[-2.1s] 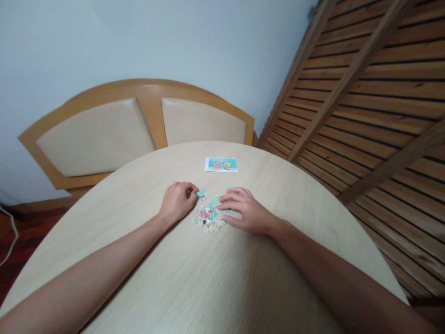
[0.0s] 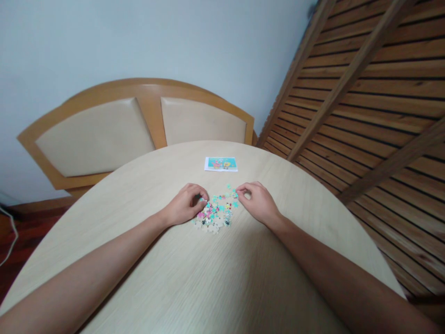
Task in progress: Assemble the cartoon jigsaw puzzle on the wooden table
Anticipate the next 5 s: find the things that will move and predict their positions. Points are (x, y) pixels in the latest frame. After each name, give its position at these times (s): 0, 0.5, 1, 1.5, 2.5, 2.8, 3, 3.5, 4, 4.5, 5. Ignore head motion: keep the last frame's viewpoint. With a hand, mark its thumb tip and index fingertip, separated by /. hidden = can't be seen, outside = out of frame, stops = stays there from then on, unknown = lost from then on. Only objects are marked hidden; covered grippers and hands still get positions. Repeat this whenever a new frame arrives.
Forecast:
left hand: (206, 202)/(207, 202) (208, 200)/(206, 202) (211, 204)/(213, 202) (211, 210)/(213, 206) (209, 211)/(211, 204) (204, 208)/(209, 204) (200, 200)/(205, 200) (193, 206)/(198, 203) (196, 206)/(198, 205) (199, 209)/(200, 205) (199, 205)/(196, 207)
right hand: (239, 192)/(236, 193) (242, 195)/(238, 195) (223, 213)/(214, 210) (223, 214)/(217, 208) (225, 209)/(224, 206) (225, 206)/(227, 206) (235, 194)/(236, 197) (252, 193)/(252, 195) (252, 198)/(252, 199) (222, 226)/(220, 220) (224, 213)/(226, 214)

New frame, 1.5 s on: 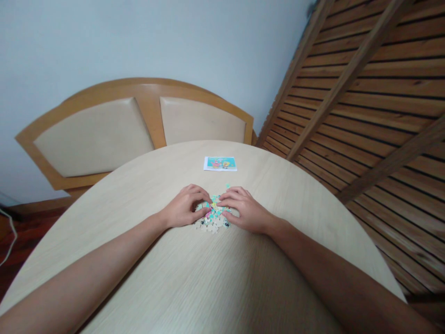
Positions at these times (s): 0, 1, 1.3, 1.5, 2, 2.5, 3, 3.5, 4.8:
left hand: (210, 209)/(212, 206) (208, 211)/(210, 204) (203, 208)/(209, 203) (200, 199)/(204, 200) (192, 206)/(197, 203) (196, 206)/(197, 205) (199, 209)/(199, 204) (198, 204)/(196, 206) (200, 211)/(206, 203)
right hand: (223, 214)/(216, 207) (225, 209)/(223, 206) (225, 205)/(227, 205) (235, 194)/(236, 196) (252, 193)/(251, 194) (252, 197)/(252, 199) (222, 226)/(220, 219) (224, 212)/(225, 214) (244, 206)/(244, 209)

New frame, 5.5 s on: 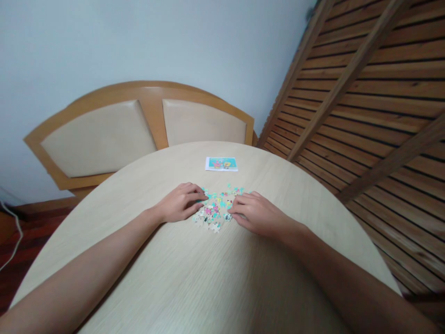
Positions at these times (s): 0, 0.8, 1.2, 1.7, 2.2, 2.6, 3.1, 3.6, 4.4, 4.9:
turquoise jigsaw piece: hidden (234, 221) (236, 232) stops
left hand: (202, 205)/(208, 201) (215, 222)/(221, 217) (213, 210)/(216, 206) (207, 197)/(208, 198) (210, 203)/(212, 203) (211, 213)/(213, 208) (212, 212)/(212, 208) (209, 209)/(210, 207) stops
right hand: (233, 216)/(231, 216) (238, 220)/(234, 224) (237, 225)/(233, 229) (224, 225)/(225, 224) (229, 225)/(232, 227) (230, 221)/(233, 223) (216, 224)/(214, 218) (224, 214)/(223, 214) (231, 204)/(231, 206) (218, 215)/(219, 210)

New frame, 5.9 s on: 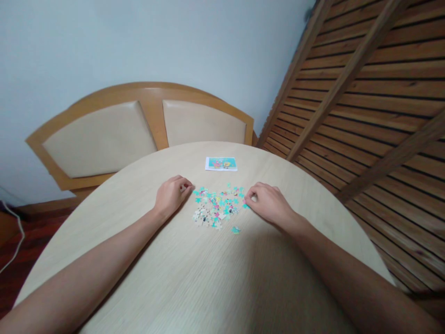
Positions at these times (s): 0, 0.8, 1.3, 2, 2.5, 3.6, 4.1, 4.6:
left hand: (192, 187)/(191, 189) (201, 209)/(205, 207) (199, 208)/(201, 207) (202, 203)/(201, 206) (205, 214)/(209, 210) (207, 206)/(204, 208) stops
right hand: (248, 196)/(249, 201) (223, 216)/(224, 217) (237, 216)/(235, 222) (222, 231)/(214, 222) (221, 229)/(216, 223) (224, 227)/(218, 230) (223, 211)/(220, 211) (224, 210)/(221, 210)

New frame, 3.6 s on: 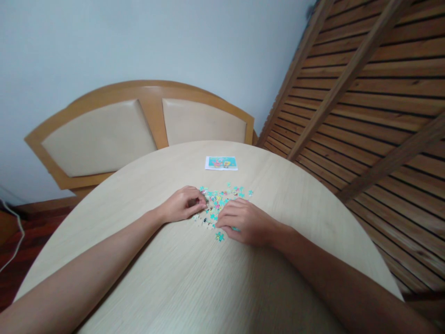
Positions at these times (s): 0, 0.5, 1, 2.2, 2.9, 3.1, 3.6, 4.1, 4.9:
left hand: (207, 206)/(204, 208) (207, 206)/(204, 208) (208, 206)/(204, 207) (209, 198)/(205, 200) (206, 196)/(202, 195) (205, 197)/(202, 197) (205, 215)/(209, 205) (197, 222)/(200, 212) (200, 222)/(197, 216)
right hand: (224, 227)/(218, 230) (223, 211)/(220, 210) (224, 210)/(221, 210) (232, 199)/(232, 200) (216, 229)/(208, 211) (218, 223)/(211, 212) (221, 222)/(215, 217) (219, 222)/(212, 218) (215, 244)/(206, 232)

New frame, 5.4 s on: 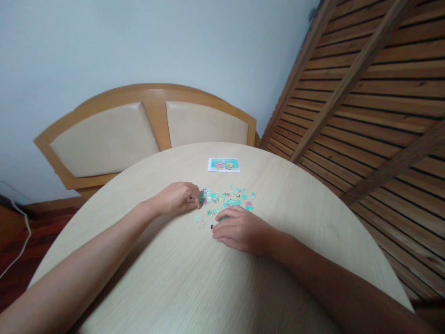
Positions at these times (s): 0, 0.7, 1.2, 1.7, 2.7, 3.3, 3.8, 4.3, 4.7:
pile of small jigsaw pieces: (222, 203) (219, 207) (219, 206) (223, 210) stops
teal patterned jigsaw piece: (224, 238) (224, 238) (224, 238) (224, 238) (226, 239) (224, 245) (223, 249) stops
left hand: (201, 205)/(198, 210) (203, 230)/(206, 222) (205, 224)/(205, 227) (209, 220)/(208, 224) (216, 225)/(224, 215) (214, 221)/(222, 200) (219, 230)/(225, 201) (215, 232)/(226, 200) (218, 236)/(225, 199)
right hand: (217, 238)/(215, 240) (221, 215)/(218, 216) (219, 222)/(216, 221) (226, 212)/(233, 187) (220, 234)/(223, 201) (215, 249)/(224, 213) (223, 225)/(228, 197) (222, 232)/(227, 199) (234, 251)/(224, 228)

